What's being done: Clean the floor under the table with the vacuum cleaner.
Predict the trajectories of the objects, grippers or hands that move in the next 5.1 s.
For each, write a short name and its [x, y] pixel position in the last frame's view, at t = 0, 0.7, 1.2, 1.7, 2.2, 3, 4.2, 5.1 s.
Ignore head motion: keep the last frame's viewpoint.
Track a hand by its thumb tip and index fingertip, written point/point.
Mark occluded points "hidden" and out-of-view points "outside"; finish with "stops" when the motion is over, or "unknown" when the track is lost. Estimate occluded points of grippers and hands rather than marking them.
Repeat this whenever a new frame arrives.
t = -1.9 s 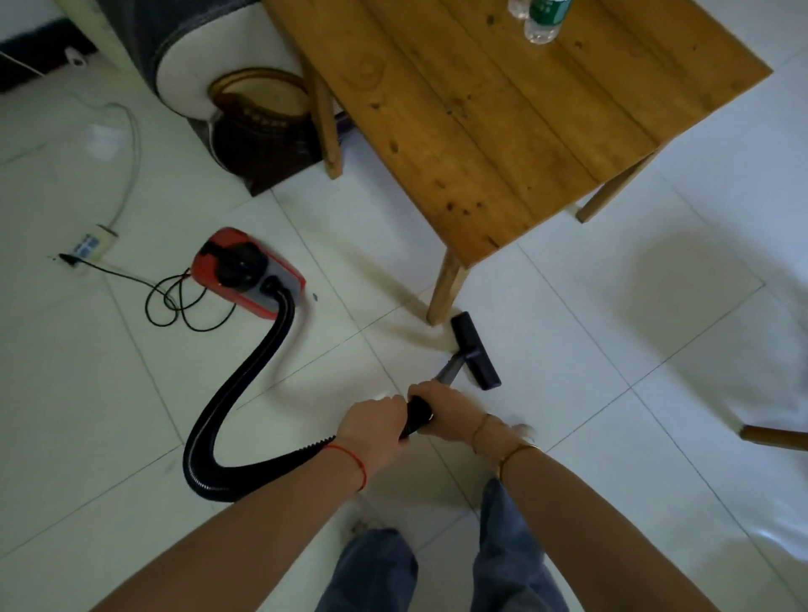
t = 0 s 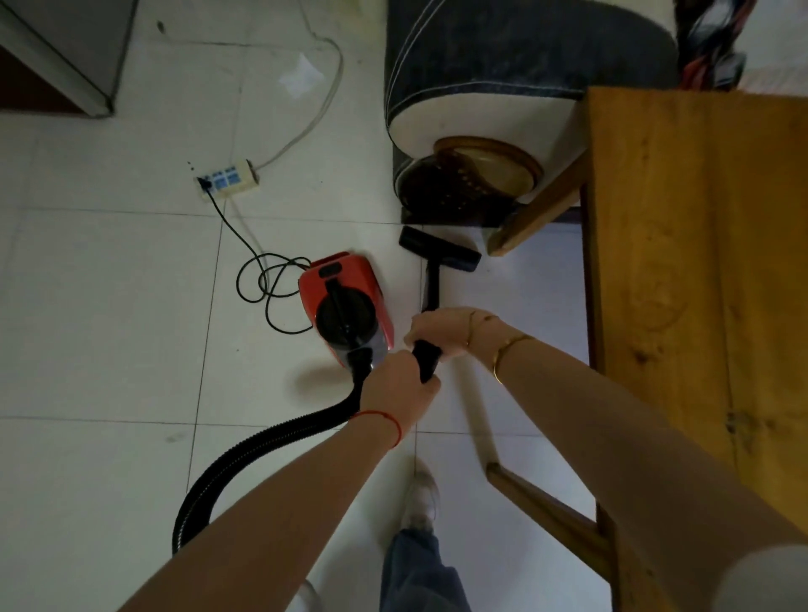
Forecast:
black vacuum hose with wand and floor nozzle: [427, 357] [387, 451] [341, 518] [435, 400] [474, 373] [276, 466] [434, 451] [255, 480]
left hand: [431, 371]/[415, 375] [387, 473]/[369, 471] [332, 551]/[322, 527] [430, 415]/[418, 395] [474, 385]/[460, 365] [248, 479]/[260, 452] [416, 452]/[422, 438] [219, 480]/[238, 467]
right hand: [425, 340]/[426, 351] [387, 442]/[384, 444] [347, 506]/[343, 495] [433, 398]/[430, 392] [472, 374]/[467, 367] [278, 453]/[280, 446] [431, 451]/[431, 440] [258, 472]/[273, 459]

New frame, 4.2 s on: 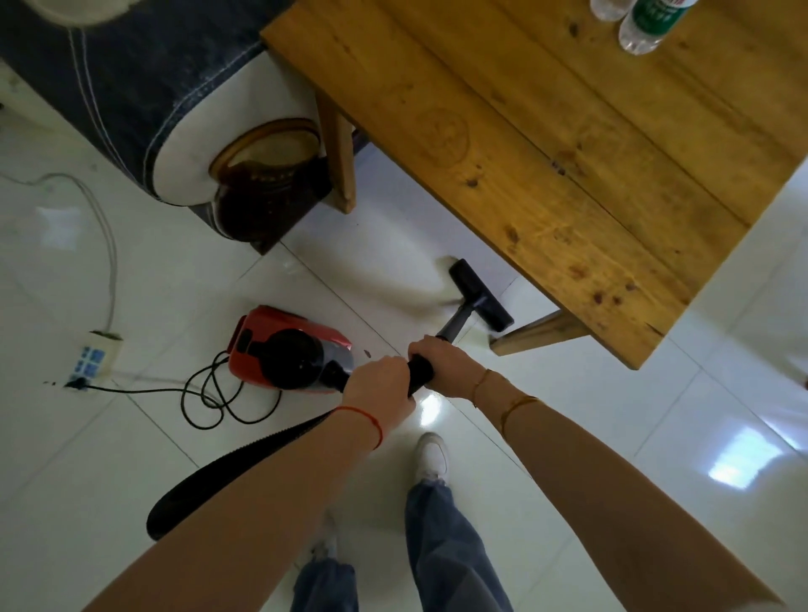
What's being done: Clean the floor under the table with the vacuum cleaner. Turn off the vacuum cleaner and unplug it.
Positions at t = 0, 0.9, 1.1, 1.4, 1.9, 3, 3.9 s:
black vacuum hose with wand and floor nozzle: [419, 371] [322, 516] [369, 528] [464, 530] [596, 488] [329, 499] [274, 384]
left hand: [404, 383]/[400, 371] [293, 542]/[299, 521] [343, 553]/[347, 535] [448, 553]/[452, 530] [595, 502]/[591, 481] [284, 515]/[304, 485] [170, 360]/[156, 342]
right hand: [421, 373]/[414, 367] [323, 510]/[324, 492] [367, 523]/[368, 504] [453, 526]/[453, 505] [574, 487]/[575, 469] [334, 502]/[341, 480] [311, 446]/[319, 422]

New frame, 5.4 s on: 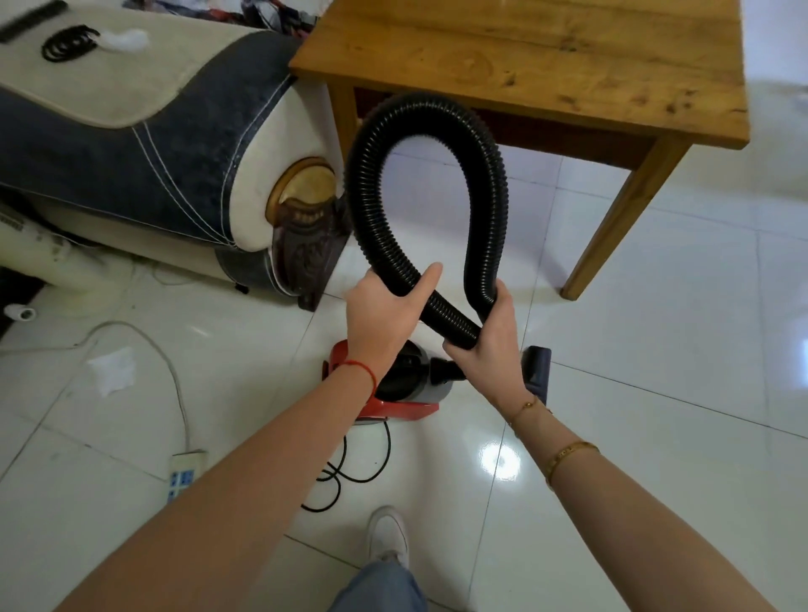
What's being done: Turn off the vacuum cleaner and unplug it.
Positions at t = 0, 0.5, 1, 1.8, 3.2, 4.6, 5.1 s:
black vacuum hose with wand and floor nozzle: [448, 318] [452, 293] [445, 276] [430, 274] [288, 176] [335, 309] [335, 309]
left hand: [437, 268]/[413, 289] [360, 368]/[360, 346] [353, 389]/[340, 365] [352, 390]/[340, 369] [296, 323]/[286, 313] [229, 374]/[213, 355] [178, 499]/[156, 486]
right hand: [443, 336]/[486, 278] [447, 316]/[475, 275] [440, 313]/[461, 284] [423, 313]/[442, 289] [276, 208]/[289, 174] [219, 288]/[203, 232] [177, 426]/[156, 406]

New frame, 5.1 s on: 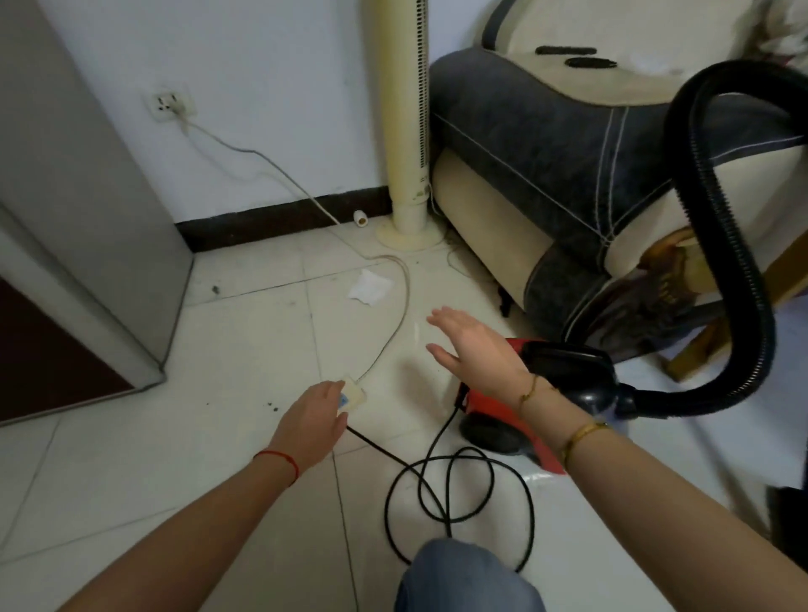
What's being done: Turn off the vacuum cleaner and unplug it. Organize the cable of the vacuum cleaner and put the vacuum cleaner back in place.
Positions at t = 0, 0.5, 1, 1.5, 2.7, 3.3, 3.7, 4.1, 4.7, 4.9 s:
black power cord with plug: [452, 495] [452, 495] [429, 539] [424, 524] [461, 512] [458, 517] [450, 514] [447, 510] [410, 416] [440, 376]
left hand: [344, 409]/[342, 380] [290, 430]/[279, 404] [298, 426]/[287, 400] [299, 430]/[290, 403] [441, 474]/[423, 453] [448, 455]/[429, 472] [458, 472]/[437, 473] [449, 467]/[440, 476] [428, 379]/[424, 366] [461, 327]/[456, 317]
right hand: [428, 343]/[428, 312] [316, 399]/[332, 398] [308, 409]/[312, 408] [299, 402]/[307, 407] [476, 471]/[483, 475] [475, 482]/[472, 494] [458, 483]/[449, 487] [456, 490]/[437, 479] [518, 417]/[499, 414] [563, 391]/[541, 387]

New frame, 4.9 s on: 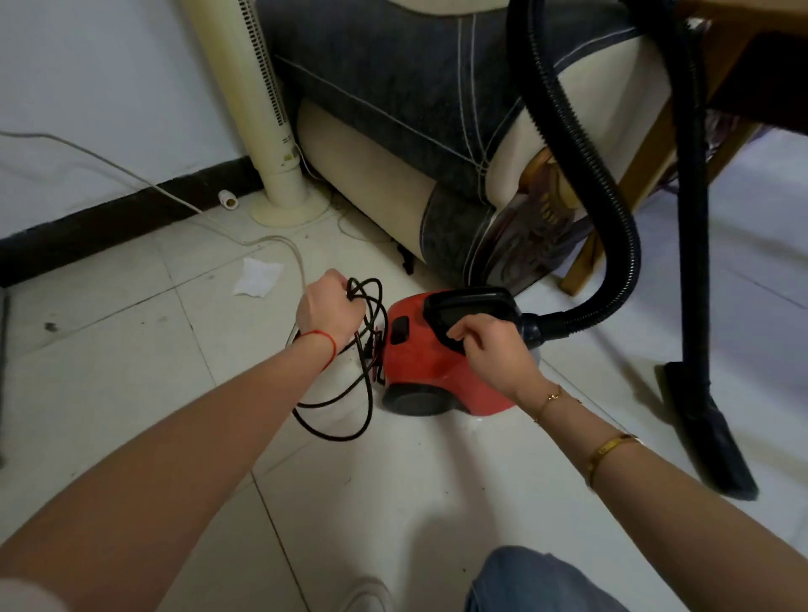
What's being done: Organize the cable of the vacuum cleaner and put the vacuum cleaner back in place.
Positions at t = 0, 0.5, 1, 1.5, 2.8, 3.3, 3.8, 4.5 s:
red canister vacuum cleaner: [448, 353] [456, 360] [458, 361] [461, 361] [458, 365] [457, 374] [428, 355] [333, 141]
black vacuum hose with wand and floor nozzle: [606, 202] [606, 202] [602, 187] [643, 189] [621, 189] [576, 195] outside hidden
black power cord with plug: [353, 353] [386, 340] [409, 314] [421, 299] [423, 299] [426, 291] [381, 134] hidden
left hand: [354, 297]/[346, 287] [450, 306]/[453, 268] [464, 302]/[491, 262] [477, 303]/[495, 276] [480, 299]/[490, 270] [482, 307]/[490, 270] [467, 165]/[475, 117] unknown
right hand: [473, 337]/[451, 339] [522, 253]/[508, 249] [562, 222]/[622, 178] [617, 206]/[728, 148] [614, 212]/[626, 194] [584, 210]/[582, 186] outside unknown

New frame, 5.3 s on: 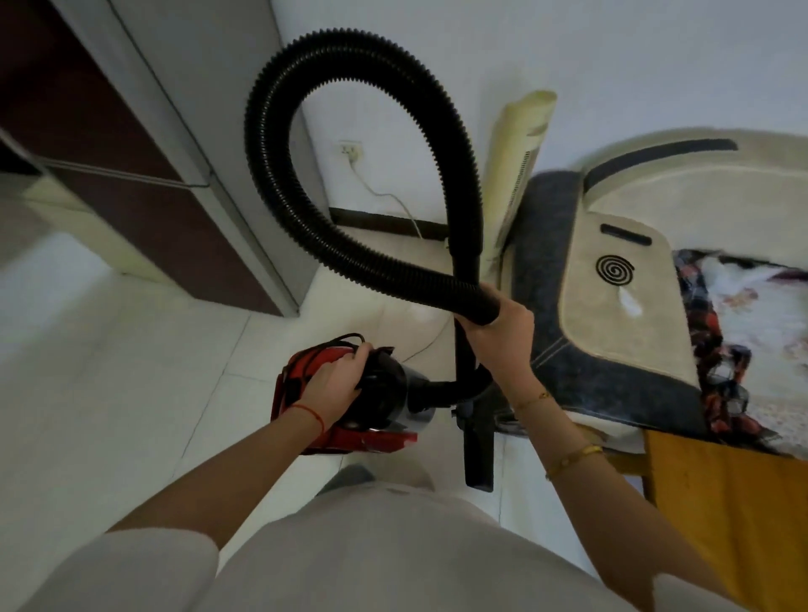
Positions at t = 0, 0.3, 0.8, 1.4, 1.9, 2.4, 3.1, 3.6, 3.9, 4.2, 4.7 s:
red canister vacuum cleaner: [356, 400] [268, 435] [49, 527] outside outside outside outside outside outside outside outside
black vacuum hose with wand and floor nozzle: [465, 298] [327, 301] [4, 363] outside outside outside outside outside outside outside outside
black power cord with plug: [316, 356] [209, 408] outside outside outside outside outside outside outside outside outside
left hand: [358, 381]/[370, 348] [258, 421]/[261, 374] [26, 511]/[15, 468] outside outside outside outside outside outside outside outside
right hand: [456, 310]/[468, 287] [320, 315]/[325, 290] outside outside outside outside outside outside outside outside outside

